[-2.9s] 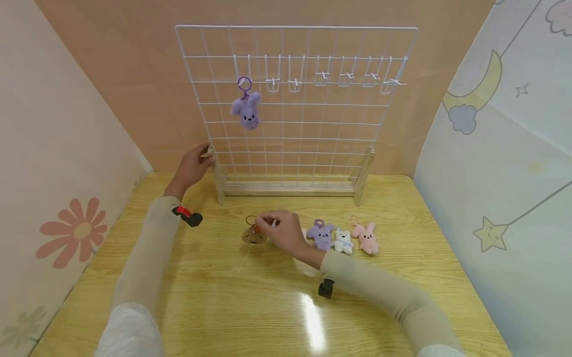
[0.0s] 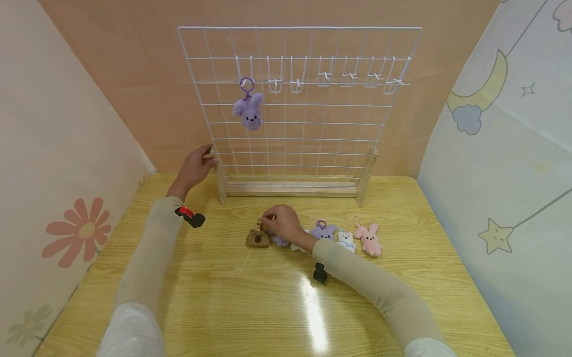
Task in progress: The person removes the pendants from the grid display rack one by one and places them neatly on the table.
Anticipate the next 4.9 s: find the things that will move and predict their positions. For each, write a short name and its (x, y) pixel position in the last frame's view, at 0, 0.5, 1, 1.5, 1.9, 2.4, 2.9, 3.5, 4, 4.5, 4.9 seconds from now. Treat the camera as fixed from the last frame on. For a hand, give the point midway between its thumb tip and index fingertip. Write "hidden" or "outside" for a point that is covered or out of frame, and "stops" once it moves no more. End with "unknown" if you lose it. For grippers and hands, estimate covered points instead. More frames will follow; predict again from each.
right hand: (263, 221) (263, 208) (261, 178) (257, 139) (258, 109) (253, 86) (253, 84) (253, 82) (253, 83) (252, 87) (250, 87)

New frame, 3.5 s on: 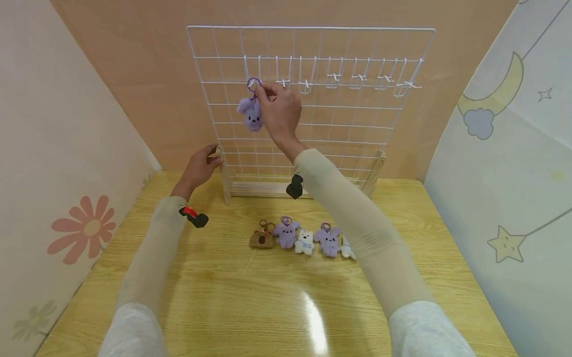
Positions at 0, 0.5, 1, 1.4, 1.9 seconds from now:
purple bunny plush keychain: (252, 114) (253, 113) (253, 118) (251, 122) (251, 136)
right hand: (261, 82) (261, 83) (260, 87) (258, 88) (258, 104)

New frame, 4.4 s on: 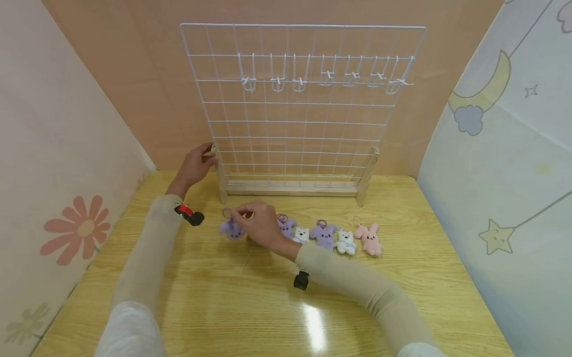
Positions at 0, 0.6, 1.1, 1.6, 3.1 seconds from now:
right hand: (232, 215) (232, 226) (236, 219) (239, 214) (247, 216)

